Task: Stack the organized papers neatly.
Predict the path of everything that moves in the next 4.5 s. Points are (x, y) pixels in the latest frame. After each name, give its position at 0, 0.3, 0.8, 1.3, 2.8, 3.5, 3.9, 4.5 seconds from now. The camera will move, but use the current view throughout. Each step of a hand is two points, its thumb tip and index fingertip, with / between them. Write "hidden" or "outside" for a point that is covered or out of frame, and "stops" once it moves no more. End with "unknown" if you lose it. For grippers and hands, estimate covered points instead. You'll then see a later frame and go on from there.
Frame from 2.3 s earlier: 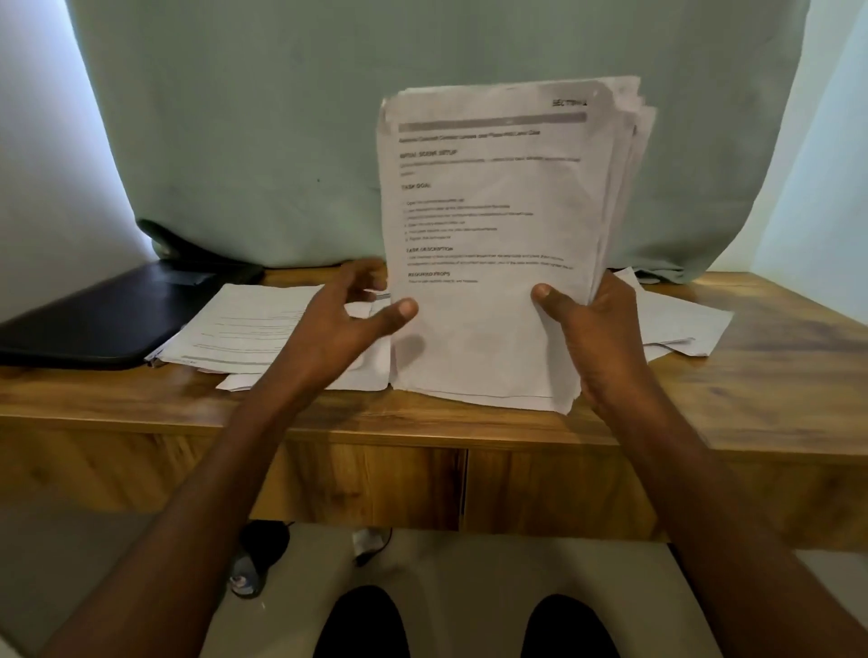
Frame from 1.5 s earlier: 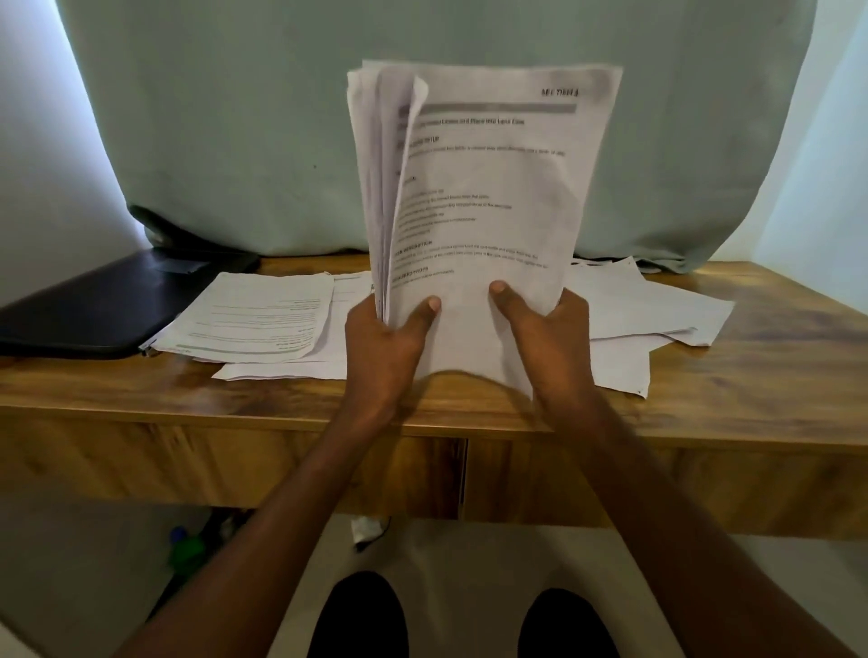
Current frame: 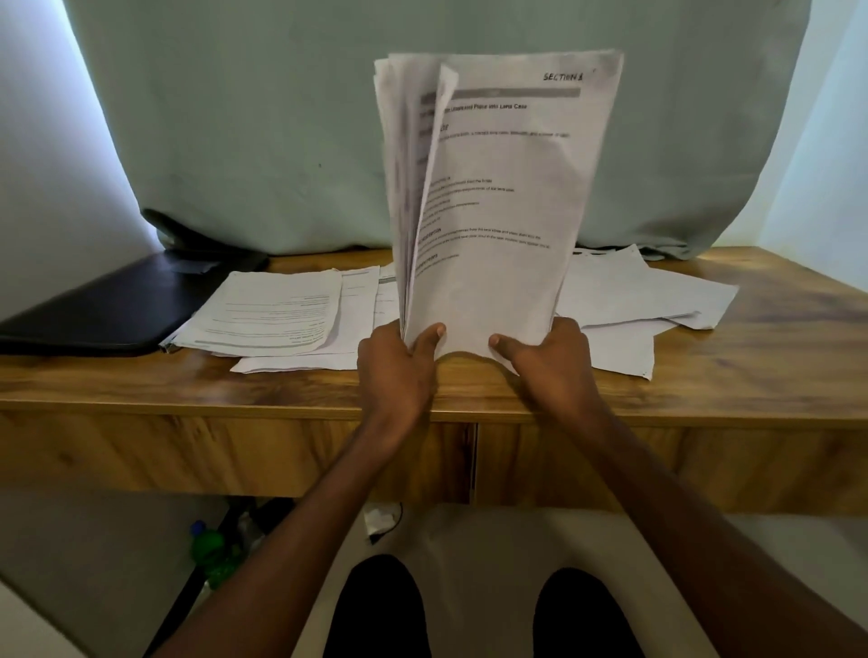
thick stack of printed papers: (488, 210) (483, 226) (494, 202) (482, 228) (473, 317) (477, 322) stops
left hand: (437, 322)/(411, 323) (437, 331)/(409, 333) (442, 335)/(411, 326) (439, 350)/(409, 351) (431, 236)/(432, 236) (430, 223)/(444, 239) (446, 246)/(444, 252) (445, 243)/(443, 249)
right hand: (496, 336)/(522, 324) (492, 348)/(522, 340) (497, 339)/(521, 330) (490, 359)/(523, 352) (507, 235)/(500, 239) (508, 242)/(503, 244) (523, 234)/(513, 240) (525, 241)/(512, 240)

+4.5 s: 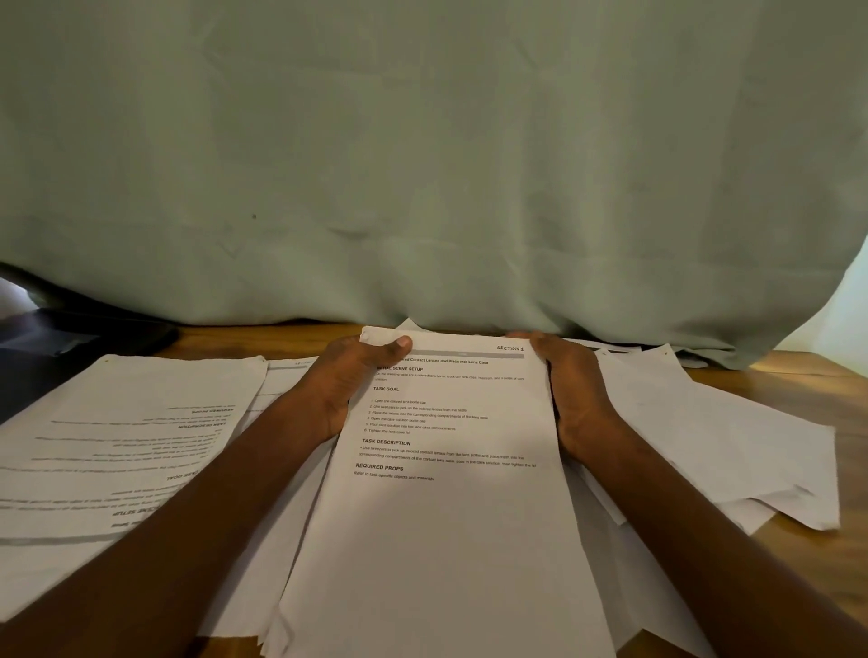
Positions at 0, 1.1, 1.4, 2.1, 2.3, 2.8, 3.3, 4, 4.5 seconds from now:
thick stack of printed papers: (448, 475) (454, 477) (451, 480) (455, 490) (457, 479) (443, 446) (451, 448) (457, 484) (457, 487)
left hand: (412, 343)/(409, 348) (416, 351)/(422, 341) (405, 338)/(402, 340) (436, 358)/(438, 355) (426, 355)/(430, 345) (399, 336)/(403, 326) (383, 337)/(380, 343) (428, 353)/(424, 353) (423, 337)/(423, 344)
right hand: (530, 346)/(511, 340) (466, 330)/(460, 305) (447, 352)/(421, 321) (455, 355)/(426, 319) (461, 335)/(450, 305) (492, 314)/(483, 325) (497, 335)/(499, 332) (446, 350)/(430, 321) (447, 354)/(436, 318)

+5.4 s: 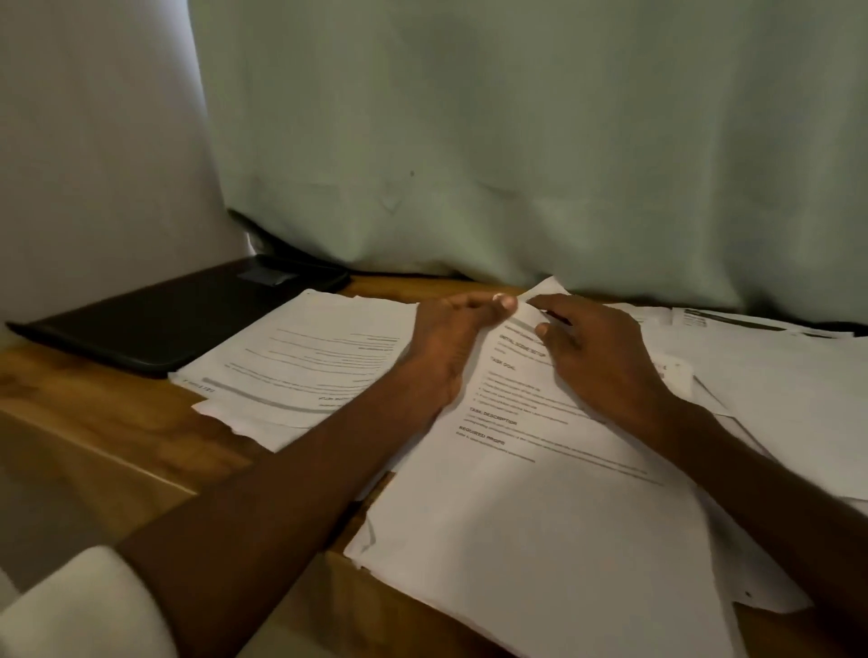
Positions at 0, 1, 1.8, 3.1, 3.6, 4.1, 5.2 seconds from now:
thick stack of printed papers: (556, 461) (445, 409) (157, 342) (154, 243) (272, 263) (537, 327) (799, 278)
silver and blue stapler: hidden hidden (232, 397) (241, 350) (258, 356) (274, 362) (274, 362)
left hand: (517, 307)/(508, 305) (359, 268)/(367, 276) (23, 306)/(34, 324) (20, 254)/(15, 275) (149, 236)/(145, 253) (440, 216)/(448, 229) (655, 359)/(644, 314)
right hand: (546, 323)/(531, 304) (431, 252)/(424, 224) (176, 407)/(218, 366) (235, 366)/(255, 343) (328, 318)/(328, 293) (587, 250)/(570, 261) outside

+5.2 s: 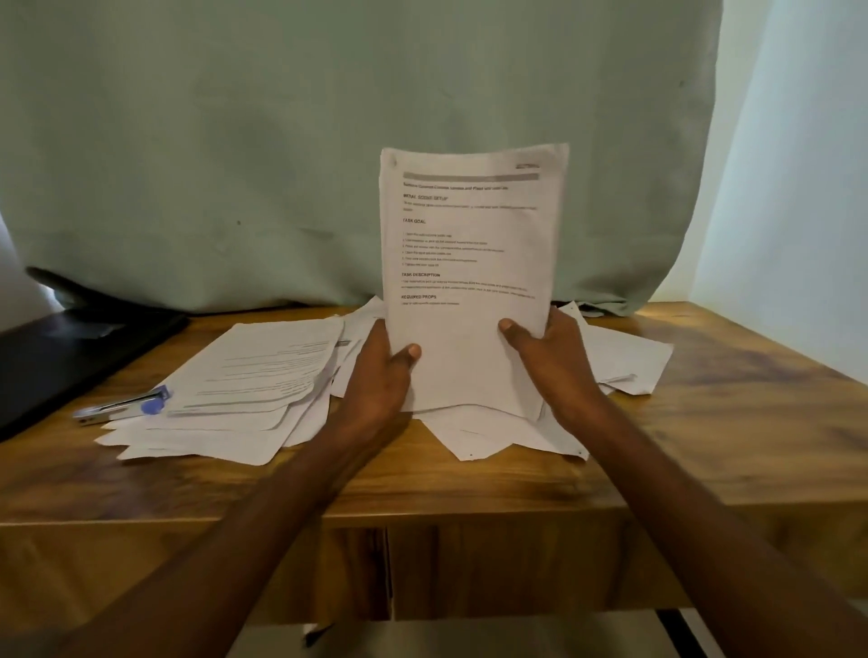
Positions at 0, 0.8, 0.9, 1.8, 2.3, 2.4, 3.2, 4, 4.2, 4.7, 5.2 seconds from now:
thick stack of printed papers: (469, 282) (770, 338) (777, 332) (732, 324) (738, 319) (735, 320) (751, 319) (724, 320) (736, 319) stops
left hand: (411, 339)/(405, 313) (712, 347)/(686, 339) (717, 346)/(692, 340) (717, 347)/(663, 328) (734, 370)/(688, 344) (730, 366)/(688, 345) (649, 313)/(638, 306) (620, 295)/(613, 286) (649, 306)/(639, 297) (753, 376)/(698, 333) (727, 361)/(700, 343)
right hand: (505, 317)/(513, 295) (786, 367)/(804, 350) (788, 360)/(807, 347) (753, 336)/(767, 319) (794, 363)/(805, 352) (793, 368)/(800, 351) (674, 323)/(669, 316) (670, 336)/(661, 332) (669, 326)/(667, 322) (794, 346)/(823, 340) (791, 350)/(815, 344)

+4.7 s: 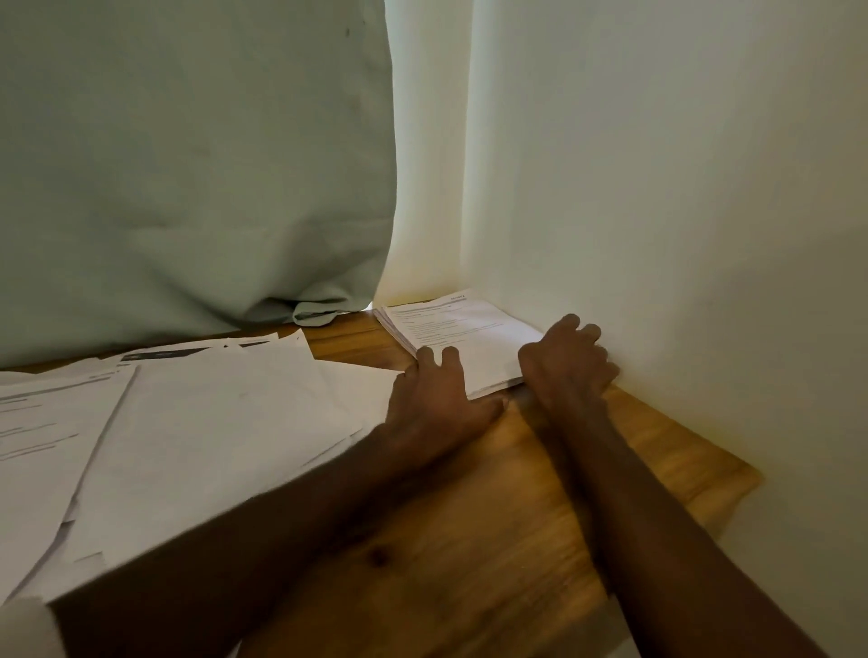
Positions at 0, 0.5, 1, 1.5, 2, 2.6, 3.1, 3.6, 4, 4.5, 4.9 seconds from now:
thick stack of printed papers: (464, 339) (466, 340) (18, 407) stops
left hand: (507, 398)/(453, 347) (483, 381)/(456, 359) (315, 353)/(306, 337) outside outside outside outside outside outside outside outside
right hand: (542, 350)/(565, 338) (540, 353)/(560, 342) (431, 330)/(425, 325) outside outside outside outside outside outside outside (102, 324)/(78, 302)

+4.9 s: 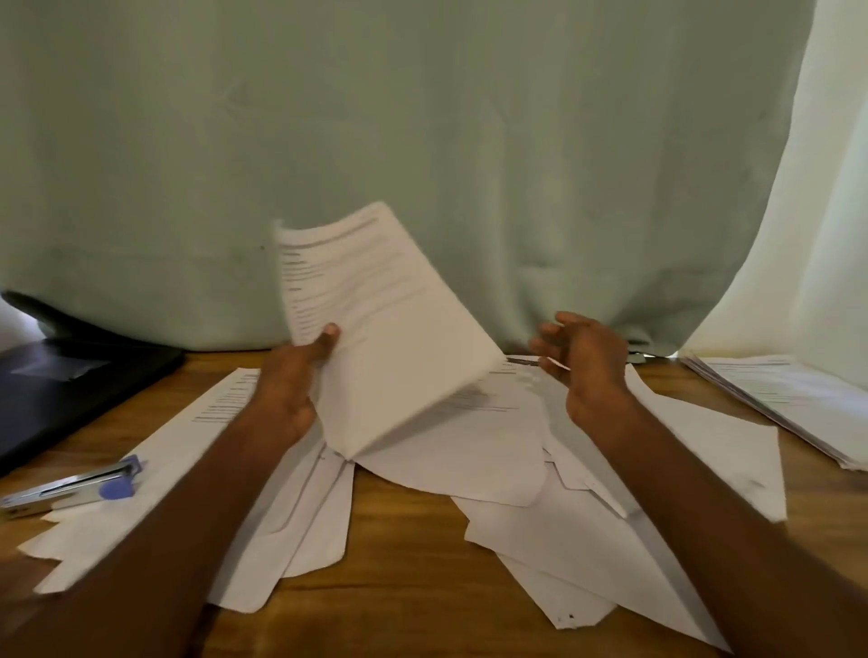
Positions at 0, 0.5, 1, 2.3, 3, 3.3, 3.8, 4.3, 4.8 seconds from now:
printed text sheet with thin gray header: (380, 326) (322, 328) (198, 307) (208, 311) (179, 329) (255, 314) (321, 338) (377, 347) (378, 350)
Washing Vegetables sheet: hidden hidden (339, 463) (339, 463) (334, 451) (389, 393) (491, 337) (411, 485) (434, 462)
loose printed sheet with small text: (468, 437) (468, 437) (479, 420) (493, 407) stops
left hand: (341, 328)/(339, 324) (296, 337)/(288, 331) (175, 330)/(161, 319) (169, 332)/(164, 320) (149, 354)/(142, 340) (216, 334)/(222, 318) (274, 345)/(278, 322) (332, 336)/(336, 321) (324, 349)/(329, 326)
right hand: (566, 331)/(555, 314) (568, 383)/(568, 383) (408, 437)/(406, 424) (367, 403)/(389, 389) (372, 385)/(379, 393) (455, 312)/(460, 308) (558, 314)/(551, 303) (474, 299)/(461, 287) (445, 311)/(439, 315)

